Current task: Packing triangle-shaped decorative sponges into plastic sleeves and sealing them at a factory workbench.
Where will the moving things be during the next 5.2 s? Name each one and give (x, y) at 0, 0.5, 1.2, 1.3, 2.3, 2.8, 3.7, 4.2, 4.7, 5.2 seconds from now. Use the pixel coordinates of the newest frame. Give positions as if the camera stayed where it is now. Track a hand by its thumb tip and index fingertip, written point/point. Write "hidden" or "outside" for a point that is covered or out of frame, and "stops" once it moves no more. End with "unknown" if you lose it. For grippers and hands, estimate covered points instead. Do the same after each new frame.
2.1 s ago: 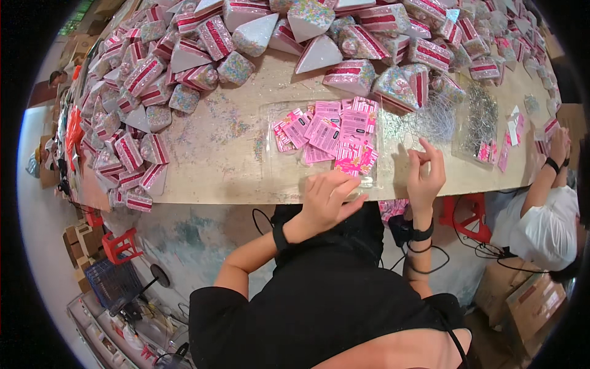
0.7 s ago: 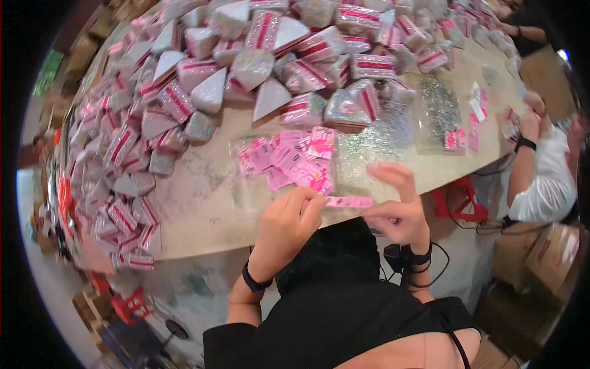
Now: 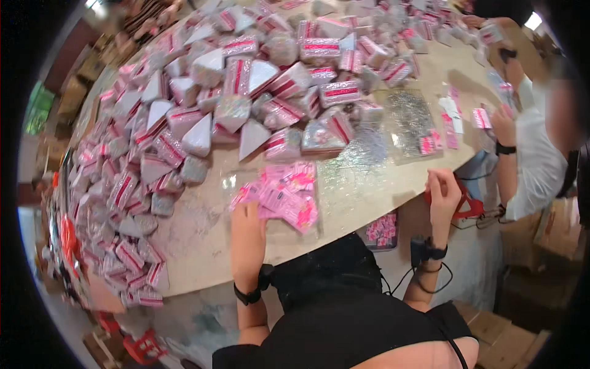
glittery cake-slice ornament: (253, 138) (253, 138) (253, 138) (253, 138) (253, 138) (253, 138) (252, 132) (304, 200) (297, 211) (250, 153)
small pink hang tag: hidden (274, 219) (336, 244) (339, 245) hidden hidden hidden (333, 213) (320, 233) (366, 207)
left hand: (264, 219)/(257, 202) (272, 224)/(265, 211) (336, 239)/(333, 228) (336, 238)/(333, 227) (338, 259)/(338, 247) (329, 230)/(325, 222) (266, 146)/(238, 127) (271, 195)/(283, 171) (259, 213)/(271, 182) (274, 163)/(261, 141)
right hand: (430, 174)/(429, 172) (322, 222)/(320, 215) (337, 227)/(334, 225) (339, 228)/(336, 226) (353, 246)/(345, 245) (337, 229)/(335, 224) (333, 185)/(333, 182) (344, 200)/(342, 200) (326, 220)/(326, 218) (372, 191)/(372, 185)

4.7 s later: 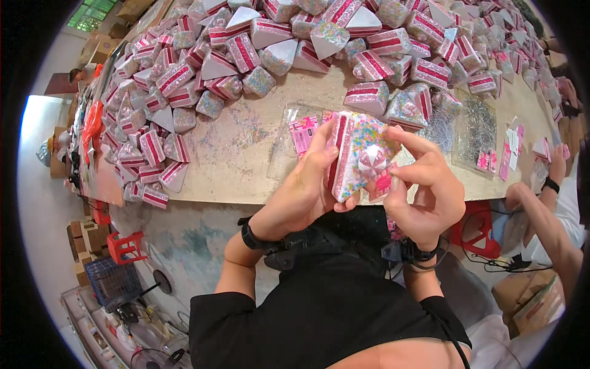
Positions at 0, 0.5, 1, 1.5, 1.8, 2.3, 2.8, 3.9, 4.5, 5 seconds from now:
glittery cake-slice ornament: (361, 155) (326, 85) (305, 88) stops
glittery cake-slice ornament: (404, 110) (404, 110) (407, 109) (397, 159) (386, 170) (382, 192) (474, 125) (526, 105) stops
glittery cake-slice ornament: (367, 98) (367, 98) (367, 98) (367, 98) (367, 98) (367, 98) (367, 98) (378, 105) stops
small pink hang tag: (382, 184) (422, 183) (426, 161) (413, 201) (412, 191) (440, 176) (457, 167) hidden hidden hidden
left hand: (326, 138)/(345, 117) (349, 104)/(343, 78) (400, 126)/(409, 94) (400, 176)/(410, 124) (395, 184)/(400, 139) (377, 216)/(395, 207) (400, 187)/(420, 131) (366, 105)/(380, 87) (339, 169)/(336, 147) (352, 155)/(358, 143)
right hand: (391, 174)/(397, 169) (433, 172)/(438, 165) (437, 149)/(441, 145) (426, 180)/(434, 169) (416, 182)/(425, 176) (394, 221)/(408, 197) (480, 145)/(494, 125) (418, 133)/(419, 129) (409, 152)/(409, 147) (389, 165)/(390, 161)

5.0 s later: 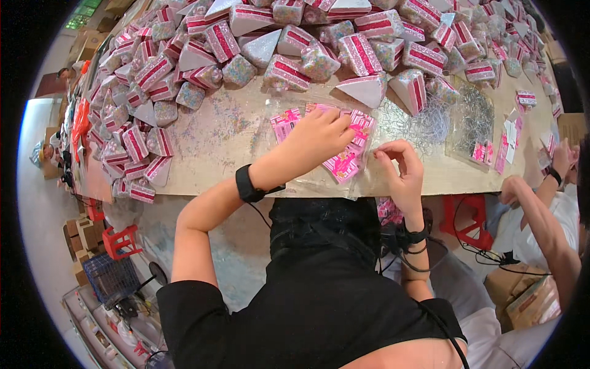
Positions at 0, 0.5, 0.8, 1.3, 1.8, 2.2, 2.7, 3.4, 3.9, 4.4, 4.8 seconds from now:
stack of pink and white cards: (341, 162) (344, 157) (341, 140) (332, 136) (322, 127) (334, 137) (334, 148) (384, 184) (431, 182) (501, 205) (516, 144)
left hand: (339, 144)/(345, 132) (318, 153)/(329, 140) (316, 145)/(321, 133) (336, 151)/(333, 118) (334, 150)/(317, 111) (335, 163)/(317, 126) (329, 145)/(325, 127) (379, 181)/(378, 159) (426, 199)/(426, 177) (489, 207)/(493, 198) (512, 168)/(521, 153)
right hand: (378, 156)/(379, 151) (389, 159)/(390, 156) (383, 160)/(384, 157) (355, 157)/(355, 150) (359, 143)/(360, 138) (354, 148)/(353, 144) (376, 155)/(379, 149) (432, 148)/(430, 147) (502, 180)/(500, 180) (459, 213)/(456, 210) (458, 263)/(457, 259)

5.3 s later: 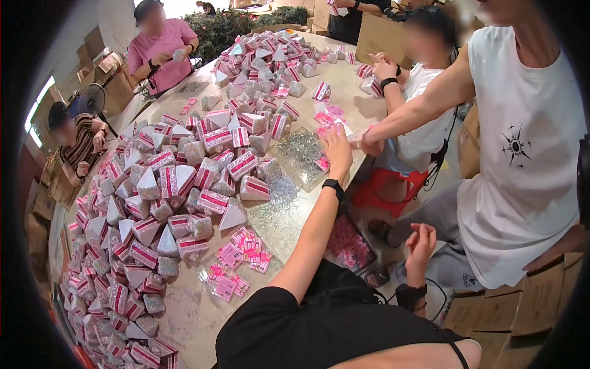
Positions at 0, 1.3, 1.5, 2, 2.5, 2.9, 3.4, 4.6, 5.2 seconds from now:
glittery cake-slice ornament: (232, 217) (232, 217) (232, 217) (232, 217) (232, 217) (232, 217) (232, 217) (237, 213) (257, 229)
small pink hang tag: hidden (262, 260) (262, 260) (260, 262) (262, 264) (255, 255) hidden (293, 213) (277, 218)
left hand: (349, 142)/(338, 123) (244, 267)/(243, 262) (254, 261)/(249, 257) (254, 263)/(249, 261) (271, 265)/(265, 259) (267, 267)/(262, 257) (271, 278)/(271, 268) (236, 219)/(232, 196) (264, 251)/(259, 223)
right hand: (425, 225)/(421, 226) (297, 273)/(298, 268) (290, 255)/(290, 250) (277, 256)/(275, 250) (274, 263)/(274, 255) (270, 258)/(267, 255) (289, 273)/(282, 271) (303, 221)/(299, 216) (287, 218)/(281, 214)

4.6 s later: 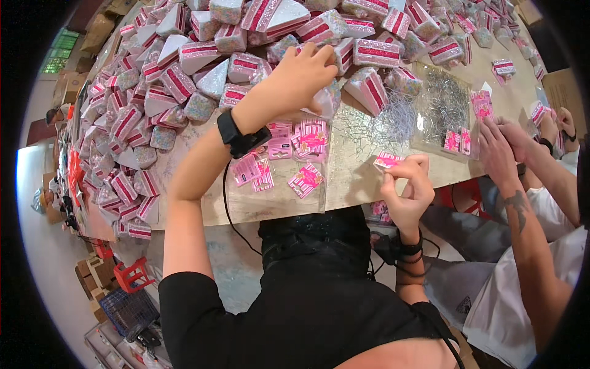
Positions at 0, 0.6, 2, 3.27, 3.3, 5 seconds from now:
glittery cake-slice ornament: (323, 97) (333, 162) (365, 184) hidden hidden hidden
small pink hang tag: (387, 162) (372, 185) (404, 198) hidden hidden hidden
left hand: (316, 101)/(333, 74) (317, 192)/(340, 163) (331, 209)/(363, 215) (263, 109)/(258, 104) (261, 110)/(254, 106) (298, 194)/(295, 182)
right hand: (387, 175)/(389, 171) (381, 184)/(381, 181) (382, 224)/(378, 154) (272, 241)/(294, 203) (274, 237)/(299, 201) (329, 190)/(321, 177)

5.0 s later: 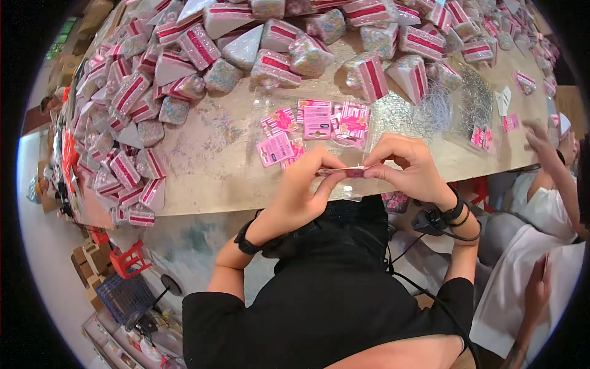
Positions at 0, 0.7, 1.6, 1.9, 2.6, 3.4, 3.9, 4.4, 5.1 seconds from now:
small pink hang tag: (345, 172) (349, 203) (383, 164) (394, 151) (402, 142) (372, 200) hidden hidden (416, 165)
left hand: (339, 179)/(338, 166) (358, 177)/(358, 185) (368, 135)/(377, 129) (385, 143)/(401, 124) (404, 149)/(405, 128) (375, 178)/(369, 175) (347, 214)/(343, 203) (380, 172)/(366, 178) (354, 88)/(376, 62)
right hand: (372, 176)/(367, 163) (389, 177)/(392, 148) (421, 123)/(425, 110) (414, 130)/(415, 114) (419, 142)/(420, 134) (368, 176)/(363, 168) (358, 214)/(354, 214) (380, 182)/(379, 169) (416, 142)/(417, 144)

